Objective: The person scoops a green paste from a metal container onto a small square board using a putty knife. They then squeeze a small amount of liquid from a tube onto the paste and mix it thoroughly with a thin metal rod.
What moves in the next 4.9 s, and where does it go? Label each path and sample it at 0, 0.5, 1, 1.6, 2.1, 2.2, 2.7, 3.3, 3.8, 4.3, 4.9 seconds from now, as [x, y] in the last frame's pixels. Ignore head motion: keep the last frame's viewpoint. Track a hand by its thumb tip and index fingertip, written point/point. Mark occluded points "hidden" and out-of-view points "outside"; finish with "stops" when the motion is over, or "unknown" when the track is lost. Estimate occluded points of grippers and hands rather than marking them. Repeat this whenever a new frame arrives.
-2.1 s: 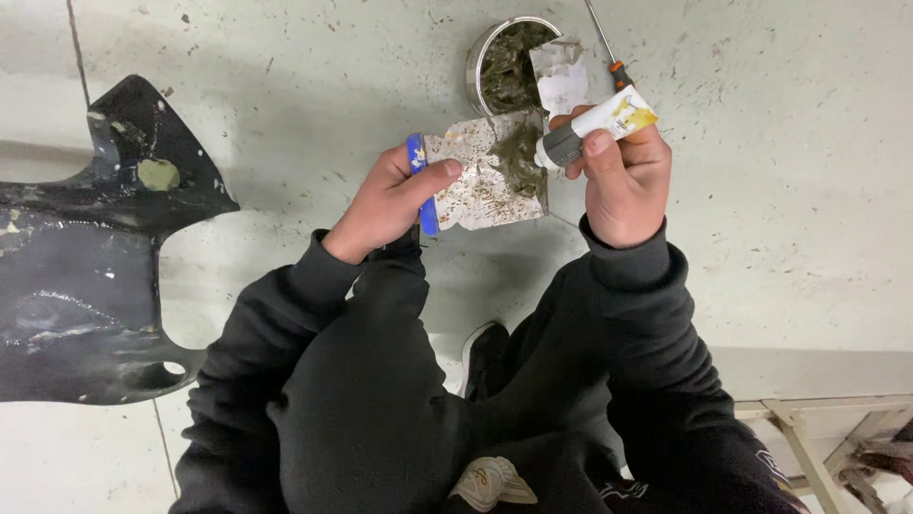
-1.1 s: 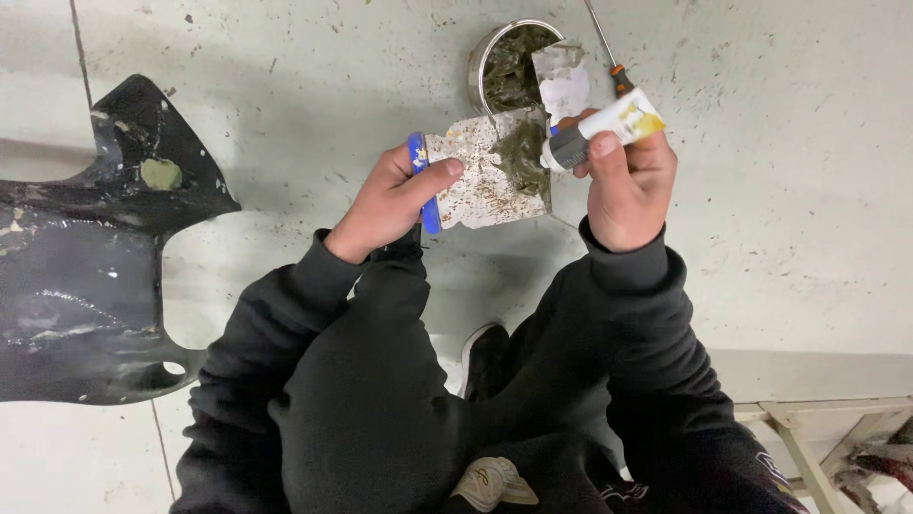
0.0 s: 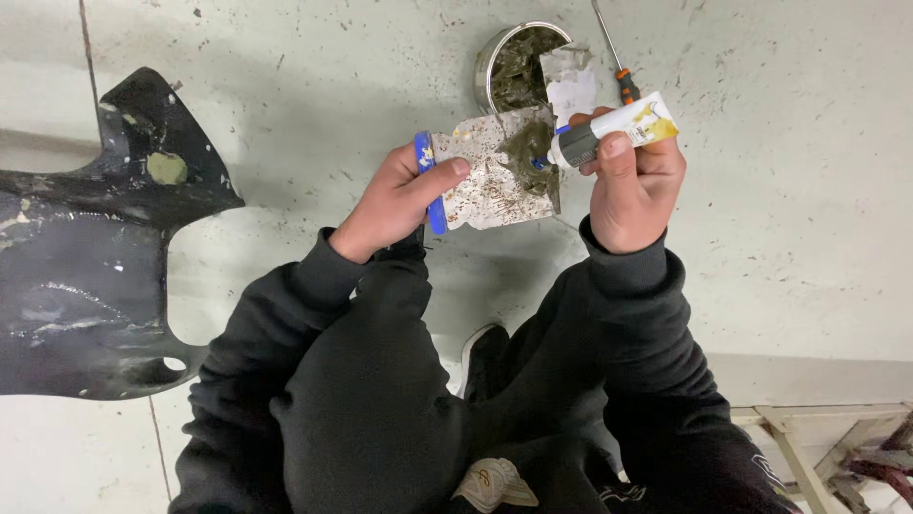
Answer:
large metal spreader with blue grip: [489, 171] [487, 173] [488, 175] [489, 169] [461, 87] [464, 82] [475, 78] [484, 95] [488, 100] [496, 110] [498, 134]
white and grey hardener tube: [612, 131] [608, 127] [611, 124] [631, 114] [509, 213] [484, 217] [475, 194] [465, 202] [465, 209] [459, 229] [458, 231]
left hand: [455, 161]/[447, 185] [452, 164]/[444, 189] [454, 164]/[448, 188] [464, 162]/[434, 187] [416, 94]/[407, 132] [418, 91]/[408, 124] [429, 84]/[419, 123] [443, 99]/[428, 130] [449, 101]/[429, 135] [451, 114]/[430, 144] [445, 137]/[448, 136]
right hand: [613, 132]/[603, 120] [607, 127]/[597, 116] [611, 124]/[601, 111] [632, 121]/[624, 109] [508, 220]/[515, 203] [488, 222]/[494, 206] [473, 207]/[480, 187] [462, 213]/[464, 182] [452, 220]/[465, 187] [450, 225]/[437, 234] [465, 204]/[443, 244]

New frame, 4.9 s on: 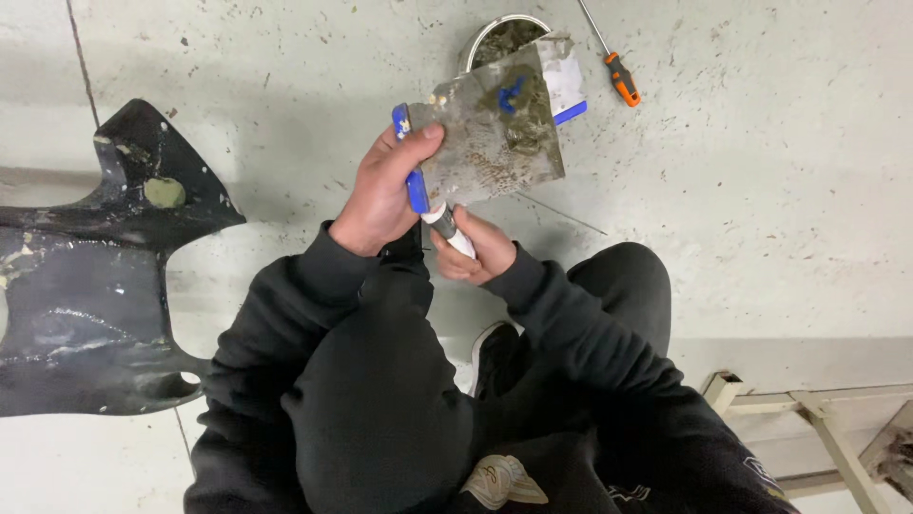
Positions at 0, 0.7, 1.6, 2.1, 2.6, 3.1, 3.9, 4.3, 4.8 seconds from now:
large metal spreader with blue grip: [481, 131] [406, 126] [346, 79] [285, 76] [248, 105] [259, 133] [284, 127] [300, 147] [308, 148]
small metal spreader with blue grip: [565, 80] [565, 80] [463, 117] [358, 161] [300, 183] [309, 186] [334, 207] [359, 237] [362, 238]
white and grey hardener tube: [449, 231] [593, 133] stops
round metal can lid: hidden hidden hidden outside outside outside [526, 60] [517, 47] [525, 84]
left hand: [427, 139]/[431, 138] [371, 133]/[363, 151] [317, 108]/[337, 115] [257, 108]/[296, 131] [236, 128]/[263, 159] [242, 153]/[261, 173] [263, 144]/[282, 169] [278, 161]/[291, 183] [285, 161]/[299, 186]
right hand: [456, 204]/[437, 245] [602, 139]/[619, 144] [476, 164]/[487, 167] [358, 193]/[372, 190] [400, 47]/outside [385, 18]/outside [502, 109]/outside [488, 99]/outside [504, 132]/[574, 49]

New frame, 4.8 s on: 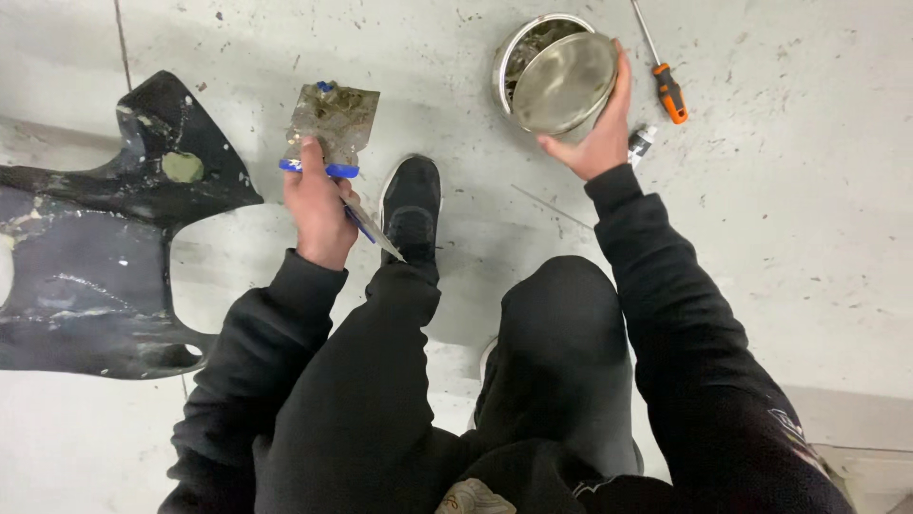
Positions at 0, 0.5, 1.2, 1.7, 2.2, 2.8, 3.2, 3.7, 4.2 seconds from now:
large metal spreader with blue grip: [331, 131] [326, 135] [333, 132] [344, 124] [428, 60] [429, 51] [426, 62] [439, 105] [460, 143]
small metal spreader with blue grip: [372, 230] [368, 232] [370, 230] [383, 218] [468, 181] [568, 101] [556, 73] [561, 80] [561, 80]
round metal can lid: [565, 84] [565, 71] [548, 69] [544, 62] [558, 70] stops
thin metal rod: [556, 208] [556, 208] [556, 208] [556, 208] [556, 208] [556, 208] [556, 208] [571, 222] [597, 211]
left hand: [306, 142]/[317, 169] [302, 144]/[310, 177] [308, 142]/[317, 171] [323, 134]/[325, 172] [405, 74]/[418, 105] [404, 79]/[423, 86] [399, 81]/[405, 105] [405, 120]/[413, 139] [420, 154]/[427, 172]
right hand: [536, 134]/[623, 51] [539, 129]/[630, 52] [519, 115]/[594, 32] [494, 88]/[551, 19] [482, 204]/[494, 154] [559, 125]/[563, 131] [550, 95]/[575, 103] [572, 223]/[551, 248] [601, 217]/[600, 222]

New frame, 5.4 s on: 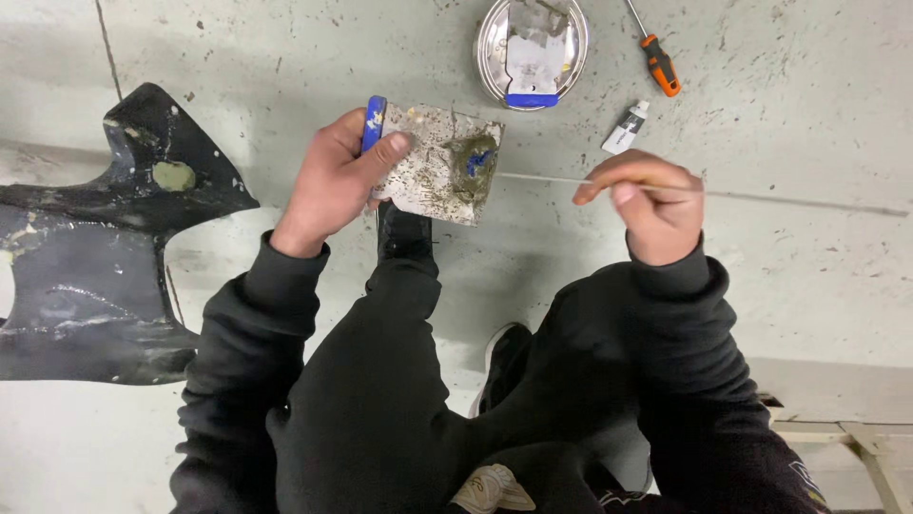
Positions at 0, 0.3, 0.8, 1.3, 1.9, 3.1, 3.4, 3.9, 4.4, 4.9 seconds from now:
large metal spreader with blue grip: [432, 160] [439, 165] [447, 175] [450, 177] [451, 174] [457, 157] [450, 151] [442, 153] [450, 156] [453, 161]
thin metal rod: [702, 193] [700, 223] [697, 237] [700, 257] [703, 239] [701, 236] [715, 216] [710, 216] [714, 236] [706, 247]
left hand: [396, 133]/[387, 154] [404, 131]/[396, 156] [413, 142]/[402, 167] [421, 142]/[408, 166] [420, 139]/[409, 164] [422, 125]/[403, 152] [416, 118]/[386, 151] [408, 120]/[383, 155] [414, 121]/[389, 153] [420, 128]/[398, 154]
right hand: [611, 181]/[592, 184] [586, 201]/[569, 204] [586, 208]/[566, 213] [578, 225]/[556, 231] [597, 195]/[579, 199] [577, 211]/[555, 216] [616, 183]/[594, 189] [626, 193]/[608, 199] [612, 204]/[591, 211] [605, 198]/[583, 197]

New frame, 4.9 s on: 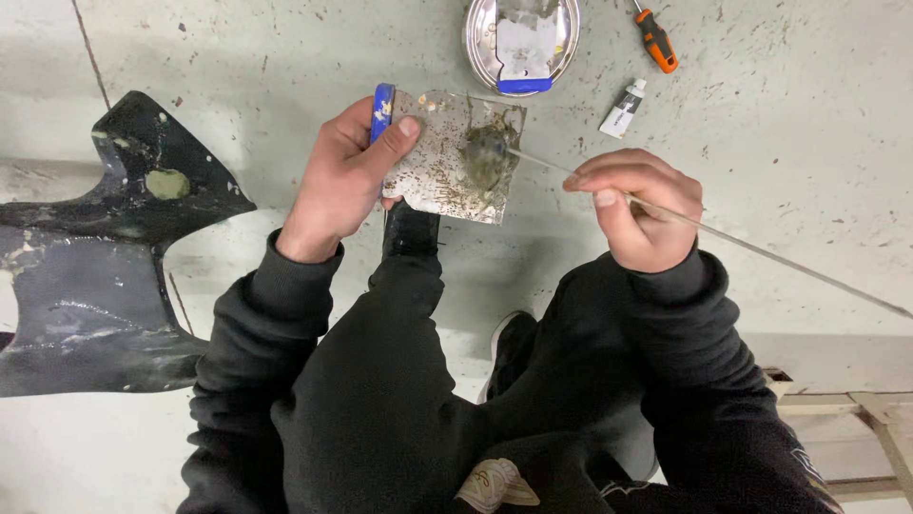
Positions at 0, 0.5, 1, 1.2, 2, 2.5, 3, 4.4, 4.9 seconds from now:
thin metal rod: [709, 231] [710, 230] [712, 214] [704, 218] [706, 218] [715, 223] [709, 150] [716, 211] [704, 166]
left hand: [411, 121]/[391, 149] [412, 122]/[390, 152] [412, 119]/[392, 152] [416, 123]/[404, 146] [410, 122]/[413, 138] [409, 114]/[415, 136] [416, 124]/[417, 148] [416, 124]/[416, 140] [426, 131]/[424, 153]
right hand: [604, 183]/[581, 183] [601, 180]/[581, 182] [607, 172]/[586, 175] [576, 191]/[557, 200] [604, 159]/[576, 165] [611, 173]/[583, 179] [601, 134]/[578, 138] [629, 184]/[630, 175] [613, 141]/[593, 194]

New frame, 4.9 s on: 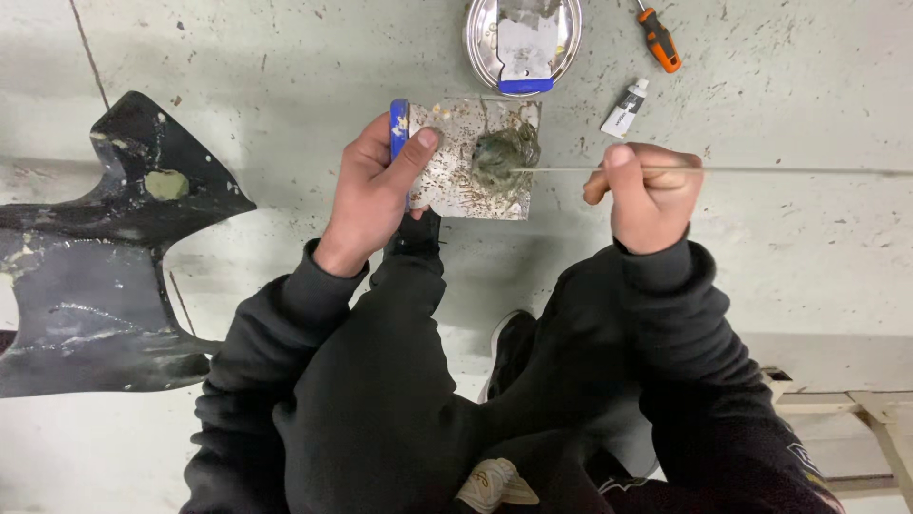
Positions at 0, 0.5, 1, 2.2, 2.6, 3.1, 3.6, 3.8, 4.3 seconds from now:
large metal spreader with blue grip: [465, 158] [463, 158] [454, 154] [451, 154] [442, 133] [448, 140] [451, 145] [454, 145] [455, 137]
thin metal rod: [708, 170] [696, 221] [709, 219] [721, 211] [655, 250] [675, 222] [690, 215] [695, 207] [691, 200]
left hand: [427, 133]/[425, 154] [422, 128]/[424, 151] [412, 125]/[416, 149] [415, 128]/[420, 143] [402, 120]/[398, 150] [408, 122]/[414, 143] [410, 118]/[415, 138] stops
right hand: [615, 144]/[595, 197] [601, 193]/[573, 192] [606, 191]/[584, 197] [660, 173]/[637, 174] [587, 207]/[563, 205] [601, 179]/[577, 181] [612, 172]/[594, 181] [613, 175]/[594, 184] [613, 191]/[593, 202]

